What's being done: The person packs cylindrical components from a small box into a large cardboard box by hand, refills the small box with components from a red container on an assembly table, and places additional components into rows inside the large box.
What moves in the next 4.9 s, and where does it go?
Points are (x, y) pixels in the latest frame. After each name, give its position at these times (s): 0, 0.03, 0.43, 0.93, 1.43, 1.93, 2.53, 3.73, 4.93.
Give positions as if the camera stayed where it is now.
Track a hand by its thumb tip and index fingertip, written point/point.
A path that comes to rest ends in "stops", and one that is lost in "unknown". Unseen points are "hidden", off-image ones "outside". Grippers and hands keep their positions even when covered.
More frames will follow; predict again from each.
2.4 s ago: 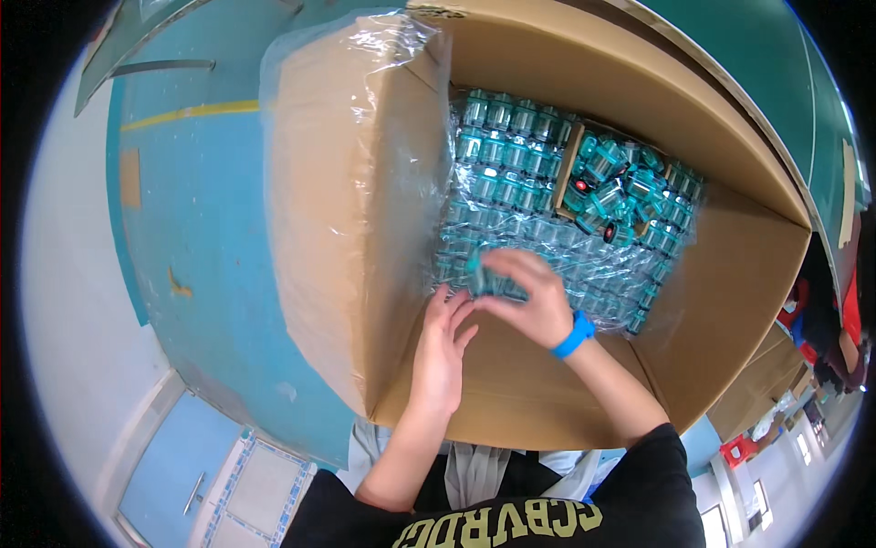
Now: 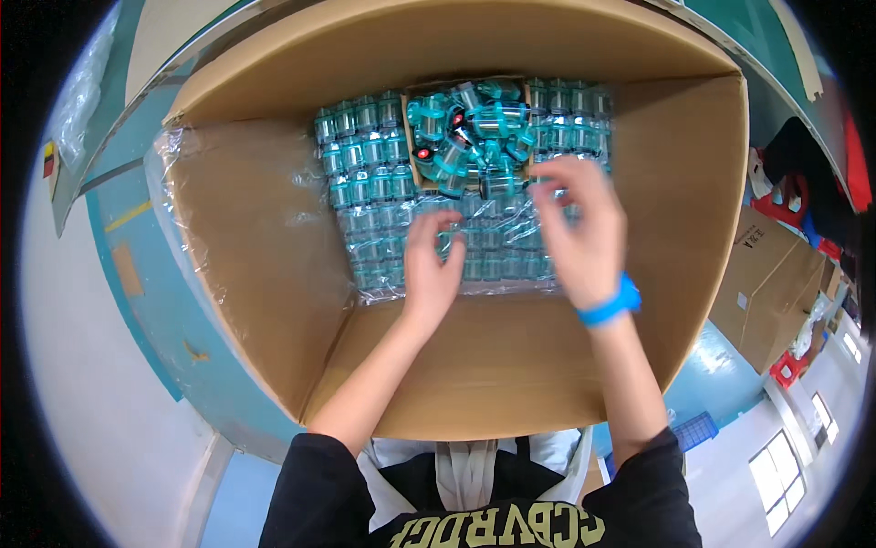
teal cylindrical component: hidden hidden (452, 159) (502, 247) (524, 235) (557, 215) (570, 204) hidden hidden
teal cylindrical component: hidden hidden (508, 163) (547, 243) (543, 232) (576, 210) (586, 205) hidden hidden
teal cylindrical component: hidden hidden hidden (475, 167) (475, 167) (475, 167) (475, 167) (480, 163) (526, 229)
teal cylindrical component: hidden hidden hidden hidden hidden hidden hidden (519, 138) (542, 229)
left hand: (468, 236)/(465, 220) (464, 226)/(458, 208) (463, 163)/(452, 135) (514, 251)/(506, 231) (523, 248)/(517, 224) (551, 232)/(554, 201) (559, 227)/(571, 197) (470, 182)/(457, 166) (525, 243)/(513, 218)
right hand: (636, 239)/(632, 204) (572, 217)/(571, 185) (515, 200)/(511, 171) (533, 244)/(549, 231) (538, 246)/(550, 224) (581, 226)/(586, 196) (588, 221)/(590, 194) (527, 157)/(516, 145) (535, 242)/(546, 215)

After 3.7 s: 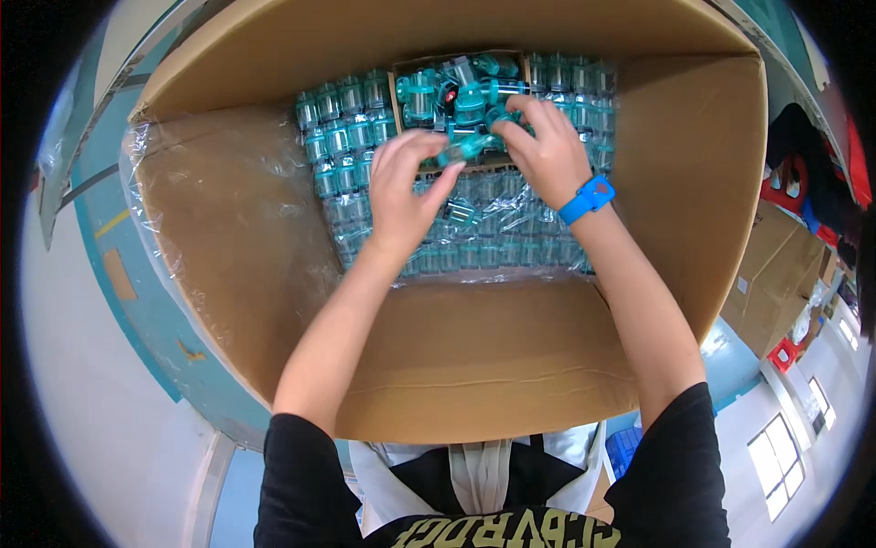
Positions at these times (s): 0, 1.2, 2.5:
teal cylindrical component: (463, 148) (512, 216) (513, 193)
teal cylindrical component: (504, 121) (529, 215) (533, 193)
left hand: (453, 168)/(438, 152) (513, 230)/(499, 205) (508, 213)/(514, 182)
right hand: (513, 141)/(501, 128) (523, 230)/(533, 200) (543, 205)/(537, 180)

